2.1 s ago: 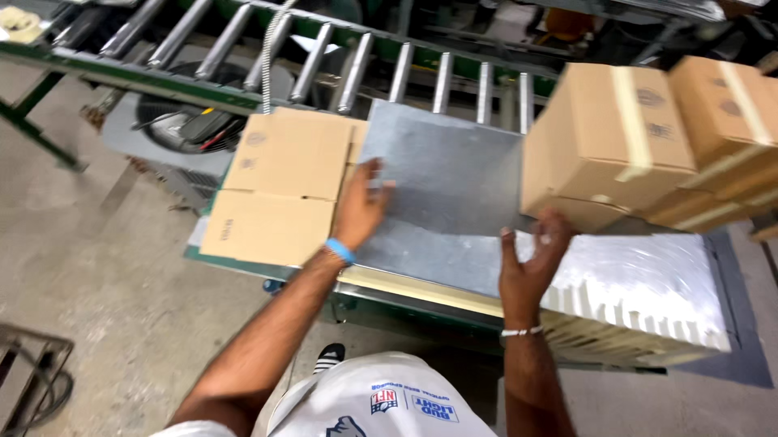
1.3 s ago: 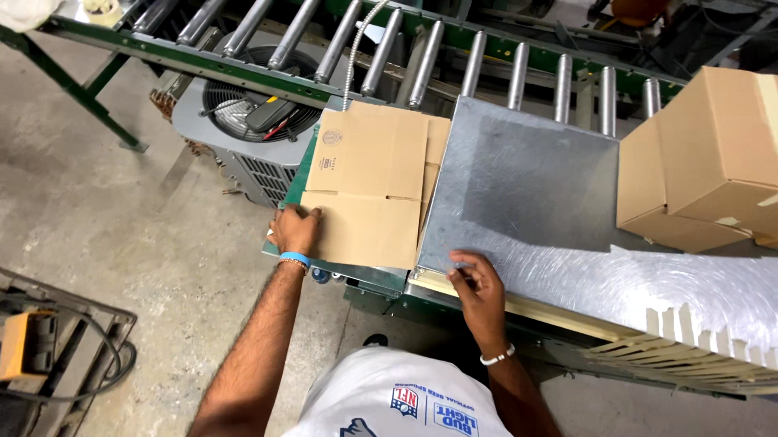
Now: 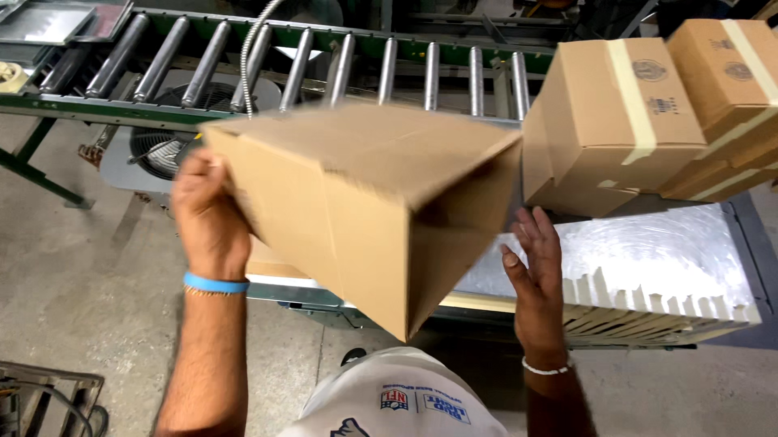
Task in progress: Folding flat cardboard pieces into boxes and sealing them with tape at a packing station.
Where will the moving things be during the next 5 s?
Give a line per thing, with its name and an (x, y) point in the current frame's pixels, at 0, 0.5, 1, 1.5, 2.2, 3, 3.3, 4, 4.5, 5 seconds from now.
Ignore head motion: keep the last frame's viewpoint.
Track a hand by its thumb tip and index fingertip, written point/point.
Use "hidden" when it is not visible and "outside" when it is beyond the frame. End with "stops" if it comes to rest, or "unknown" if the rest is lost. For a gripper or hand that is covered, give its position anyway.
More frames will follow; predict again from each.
small brown cardboard box: (365, 200) (449, 217) (458, 204) (435, 205) (433, 210) (432, 213) (436, 212) (436, 215) stops
left hand: (211, 161)/(209, 159) (349, 213)/(352, 213) (359, 207)/(345, 178) (379, 187)/(370, 156) (391, 212)/(365, 152) (411, 228)/(408, 191) (402, 222)/(405, 190) (390, 221)/(397, 193) stops
right hand: (512, 251)/(542, 211) (539, 250)/(561, 204) (541, 233)/(567, 183) (509, 226)/(513, 184) (465, 224)/(544, 140) (499, 231)/(501, 199) (592, 332)/(588, 333) (510, 337)/(507, 337) (512, 331)/(517, 339) (521, 340)/(520, 344)

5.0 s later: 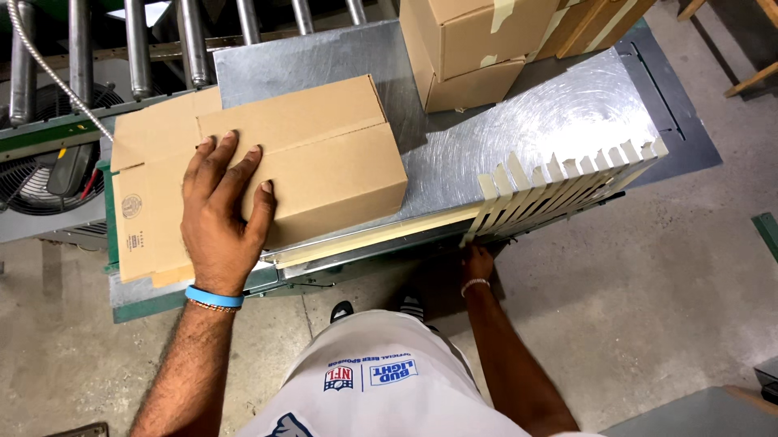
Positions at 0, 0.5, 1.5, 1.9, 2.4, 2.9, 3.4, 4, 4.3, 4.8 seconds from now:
strip of masking tape: (483, 209) (498, 230) (193, 366) (217, 234) (239, 213) (208, 224) (204, 178) (248, 141) stops
left hand: (265, 183)/(261, 150) (267, 187)/(261, 153) (270, 182)/(260, 147) (266, 180)/(264, 147) (281, 170)/(281, 149) (287, 162)/(308, 182) (205, 200)/(211, 196) (211, 156)/(213, 156) (217, 154)/(216, 157) (217, 151)/(210, 160)
right hand: (473, 246)/(474, 249) (537, 248)/(539, 258) (427, 262)/(452, 259) (324, 184)/(336, 167) (333, 156)/(346, 151) (340, 154)/(349, 148) (360, 123)/(370, 117) (393, 95)/(404, 93) stops

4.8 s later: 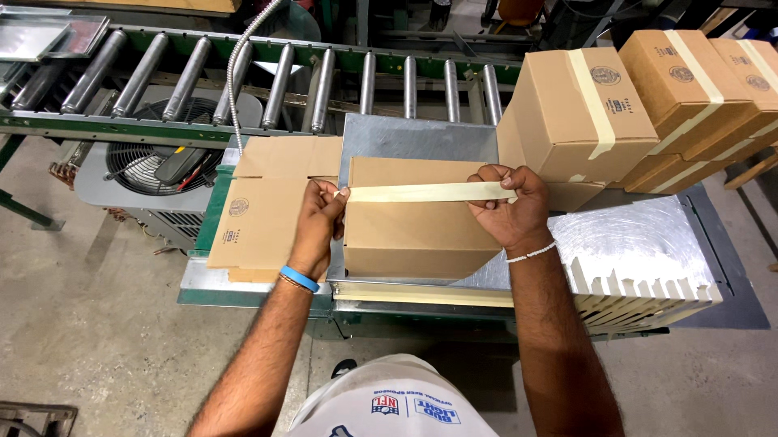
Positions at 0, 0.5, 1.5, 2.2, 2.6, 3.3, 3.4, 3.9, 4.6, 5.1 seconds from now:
small brown cardboard box: (421, 216) (421, 216) (423, 218) (425, 219) (427, 222) (429, 222) (431, 222) (419, 221) (399, 193) (403, 218)
left hand: (349, 190)/(339, 195) (333, 177)/(332, 178) (379, 211)/(378, 183) (381, 212)/(380, 183) (388, 218)/(390, 190) (445, 231)/(411, 193) (404, 222)/(368, 188) (391, 226)/(361, 189) (261, 196)/(317, 216) (353, 224)/(339, 216)
right hand: (509, 187)/(513, 187) (509, 188)/(515, 188) (491, 196)/(503, 202) (494, 195)/(502, 196) (483, 204)/(489, 208) (477, 202)/(485, 208) (476, 202)/(484, 209) (486, 229)/(471, 227) (532, 244)/(475, 242) (457, 259)/(475, 231)

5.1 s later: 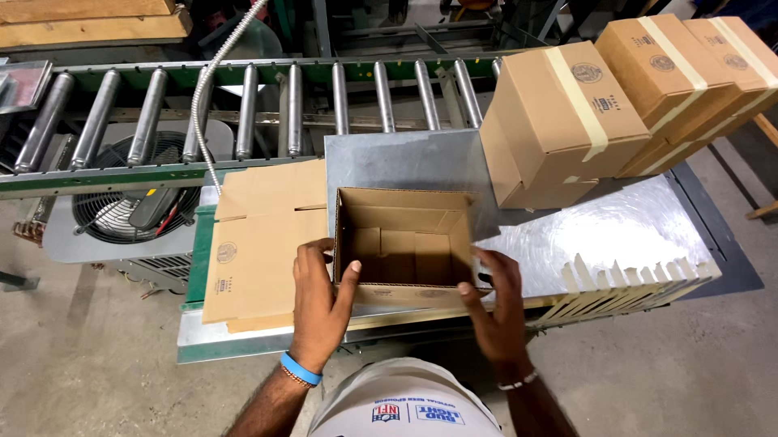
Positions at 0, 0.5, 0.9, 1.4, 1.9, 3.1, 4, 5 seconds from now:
strip of masking tape: hidden hidden hidden hidden (567, 287) (579, 288) (539, 347) (428, 261)
left hand: (353, 263)/(337, 255) (367, 264)/(340, 221) (376, 267)/(334, 216) (379, 269)/(378, 238) (365, 270)/(367, 236) (363, 268)/(368, 235) (368, 266)/(372, 232) (444, 256)/(435, 242)
right hand: (467, 283)/(480, 249) (447, 273)/(478, 221) (449, 276)/(450, 210) (460, 260)/(455, 224) (596, 288)/(598, 271) (588, 285)/(590, 287) (541, 327)/(549, 330) (438, 223)/(437, 224)

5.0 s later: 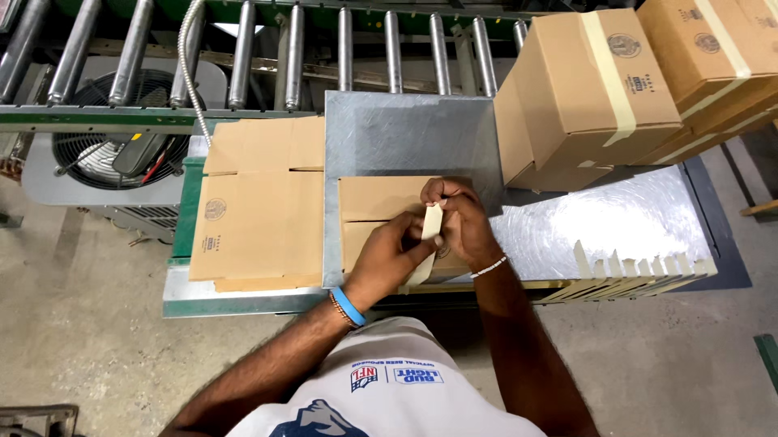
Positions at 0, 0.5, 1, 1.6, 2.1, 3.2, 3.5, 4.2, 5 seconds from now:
strip of masking tape: (427, 243) (434, 248) (396, 217) (408, 203) (416, 207) (424, 209) (420, 215) (417, 219) (414, 218)
left hand: (444, 241)/(436, 224) (422, 286)/(417, 289) (326, 261)/(330, 254) (329, 213)/(324, 207) (333, 212)/(330, 205) (374, 229)/(368, 197) (372, 230)/(366, 197) (380, 230)/(382, 197) (421, 254)/(397, 210)
right hand: (441, 205)/(440, 205) (464, 195)/(459, 196) (497, 185)/(494, 190) (514, 193)/(504, 194) (518, 198)/(507, 199) (512, 196)/(521, 208) (500, 206)/(510, 221) (472, 226)/(476, 236) (474, 221)/(480, 234)

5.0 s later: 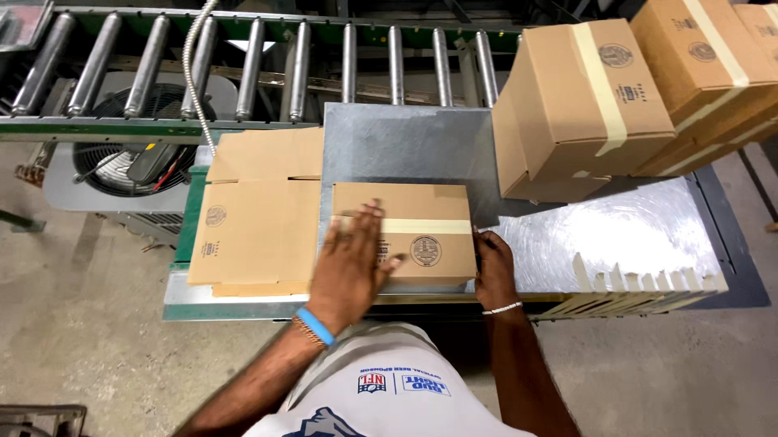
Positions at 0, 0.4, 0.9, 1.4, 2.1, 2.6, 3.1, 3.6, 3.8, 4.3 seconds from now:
small brown cardboard box: (402, 233) (403, 233) (399, 235) (390, 237) (394, 229) (744, 107) outside (759, 246) (765, 228) (749, 201)
strip of masking tape: (405, 226) (403, 228) (396, 228) (385, 230) (387, 228) outside outside outside outside (771, 190)
left hand: (407, 261)/(385, 216) (369, 251)/(347, 212) (365, 252)/(345, 211) (353, 251)/(309, 218) (386, 239)/(336, 197) (598, 224)/(531, 69) (728, 382)/(754, 201) (645, 256)/(663, 210) (630, 234)/(647, 187) (619, 263)/(619, 251)
right hand: (468, 229)/(473, 243) (470, 235)/(470, 246) (485, 213)/(488, 231) (442, 254)/(460, 217) (419, 308)/(464, 240) (697, 243)/outside outside (673, 287)/(755, 292) (649, 266)/(710, 269) (635, 241)/(696, 232)

